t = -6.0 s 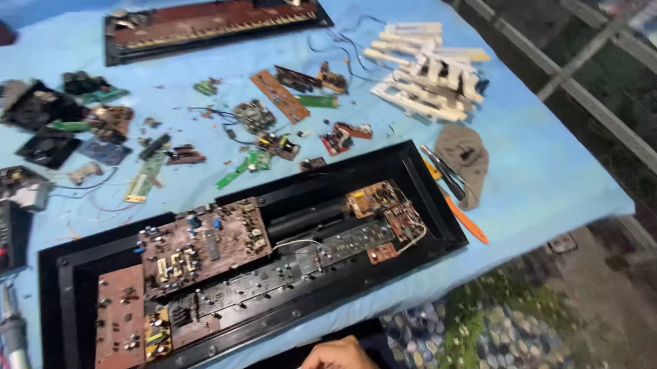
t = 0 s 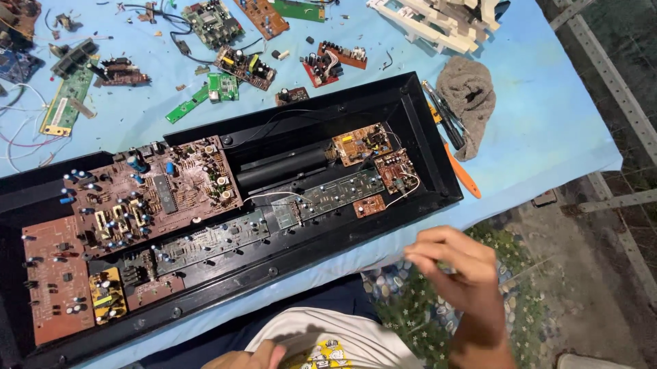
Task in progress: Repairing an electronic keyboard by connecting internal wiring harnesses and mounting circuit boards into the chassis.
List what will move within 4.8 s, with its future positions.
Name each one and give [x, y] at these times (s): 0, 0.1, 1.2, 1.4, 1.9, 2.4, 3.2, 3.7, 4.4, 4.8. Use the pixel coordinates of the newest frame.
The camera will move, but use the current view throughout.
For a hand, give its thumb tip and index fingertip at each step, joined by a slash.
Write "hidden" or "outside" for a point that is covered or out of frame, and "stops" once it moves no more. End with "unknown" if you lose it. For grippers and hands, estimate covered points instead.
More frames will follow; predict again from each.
thin brown wire: [376, 262] [381, 263] [360, 252] [329, 281] [323, 279] [331, 287] [427, 214] [406, 198] [400, 174] [399, 171]
right hand: [409, 262]/[407, 251] [414, 263]/[414, 253] [411, 259]/[413, 252] [359, 290]/[366, 283] [339, 280]/[343, 271] [340, 278]/[331, 271] [449, 178]/[453, 166] [428, 175]/[430, 162] [422, 169]/[421, 162] [418, 172]/[415, 164]

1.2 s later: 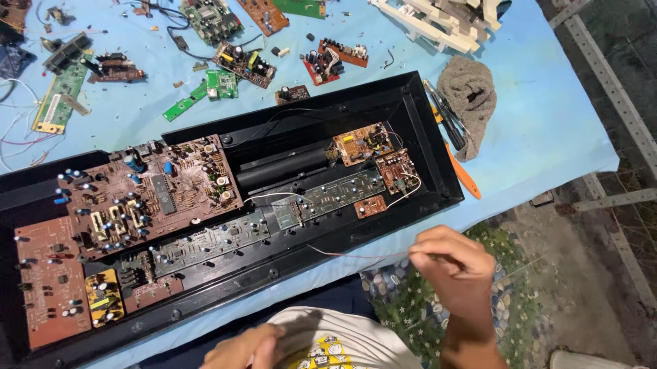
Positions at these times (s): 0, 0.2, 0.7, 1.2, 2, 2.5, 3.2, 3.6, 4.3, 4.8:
thin brown wire: [359, 255] [329, 286] [323, 284] [331, 292] [426, 216] [405, 201] [398, 177] [396, 174] stops
left hand: [273, 335]/[279, 328] [289, 332]/[288, 293] [311, 302]/[306, 323] [327, 308]/[315, 325] [334, 275]/[324, 259] [377, 215]/[371, 195] [379, 189]/[376, 181] [378, 192]/[372, 186] stops
right hand: [411, 261]/[412, 255] [360, 294]/[366, 287] [339, 285]/[343, 276] [340, 282]/[331, 276] [446, 181]/[450, 169] [425, 177]/[427, 165] [420, 171]/[418, 165] [415, 175]/[413, 166] stops

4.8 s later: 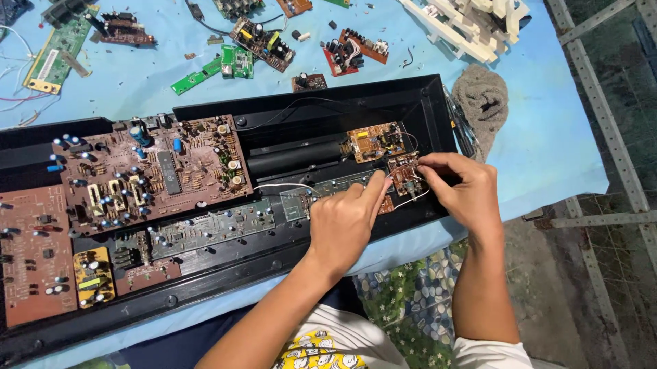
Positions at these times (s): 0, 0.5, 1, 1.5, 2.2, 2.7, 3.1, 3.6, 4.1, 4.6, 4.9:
thin brown wire: [404, 168] [402, 167] [400, 168] [403, 172] [399, 170] [398, 171] [398, 169] [398, 172] [399, 170] [382, 183] [388, 186]
left hand: [387, 185]/[382, 173] [385, 188]/[382, 174] [384, 187]/[381, 174] [385, 187]/[382, 175] [385, 186]/[381, 176] [383, 185]/[379, 173] [382, 185]/[378, 175] [384, 186]/[379, 177] [384, 188]/[378, 178] [383, 197]/[380, 187] [372, 202]/[367, 193]
right hand: [423, 168]/[422, 161] [423, 166]/[419, 162] [417, 167]/[417, 164] [414, 169]/[420, 164] [413, 175]/[425, 162] [417, 177]/[424, 163] [419, 174]/[418, 163] [417, 174]/[409, 167] [420, 174]/[418, 162] [391, 187]/[383, 186] [409, 178]/[405, 177]

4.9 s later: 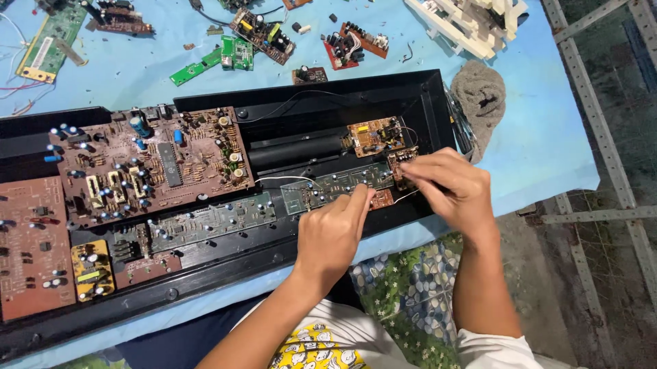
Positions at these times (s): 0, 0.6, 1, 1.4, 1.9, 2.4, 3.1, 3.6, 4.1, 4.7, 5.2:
thin brown wire: [388, 180] [385, 189] [383, 196] [383, 199] [390, 179] [390, 179] [387, 180] [388, 179] [390, 187] [391, 193] [390, 194]
left hand: [372, 196]/[367, 187] [371, 202]/[378, 190] [369, 207]/[380, 197] [349, 226]/[363, 209] [306, 261]/[308, 241] [251, 284]/[258, 263] [171, 286]/[174, 272] [194, 299]/[192, 277] [357, 221]/[350, 196] [381, 208]/[381, 191] [378, 206]/[381, 195]
right hand: [409, 173]/[405, 172] [400, 186]/[397, 186] [392, 197]/[391, 198] [392, 202]/[391, 197] [399, 183]/[396, 175] [399, 183]/[396, 175] [395, 184]/[394, 174] [395, 184]/[396, 175] [400, 191]/[398, 182] [401, 196]/[401, 186] [399, 196]/[399, 189]

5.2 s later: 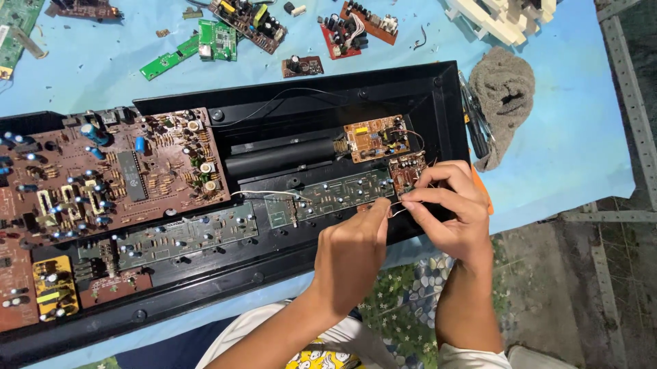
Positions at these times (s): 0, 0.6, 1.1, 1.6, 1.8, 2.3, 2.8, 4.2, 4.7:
thin brown wire: [395, 202] [397, 204] [403, 199] [396, 183] [391, 182] [389, 187] [388, 187] [395, 189] [398, 195]
left hand: [380, 216]/[385, 204] [377, 232]/[388, 206] [371, 225]/[375, 197] [328, 252]/[326, 240] [304, 261]/[300, 253] [284, 263]/[279, 257] [284, 263]/[280, 258] [379, 226]/[356, 192] [393, 198]/[387, 188]
right hand: [405, 204]/[406, 196] [405, 207]/[406, 199] [418, 203]/[421, 196] [402, 187]/[404, 179] [399, 188]/[400, 180] [397, 191]/[399, 184] [397, 190]/[398, 184] [404, 193]/[406, 185] [403, 190]/[403, 189]

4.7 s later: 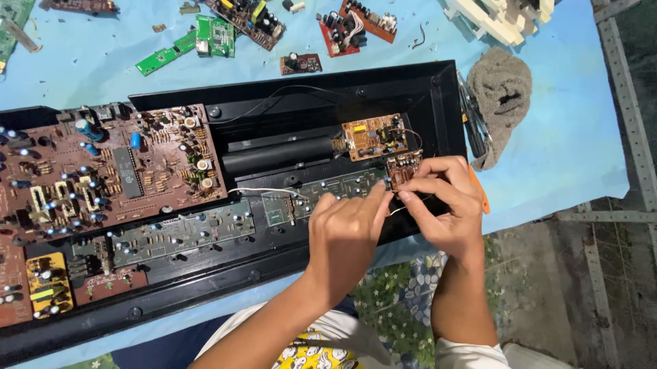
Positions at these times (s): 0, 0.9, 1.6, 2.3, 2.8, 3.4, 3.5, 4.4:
thin brown wire: [395, 192] [391, 191] [386, 192] [380, 185] stops
left hand: [391, 195]/[385, 184] [371, 195]/[384, 182] [370, 197]/[384, 182] [278, 272]/[278, 256] [272, 266]/[274, 256] stops
right hand: [401, 187]/[401, 186] [401, 188]/[401, 186] [390, 192]/[390, 191] [386, 191]/[387, 184] [381, 191]/[382, 184] [380, 187]/[381, 181] stops

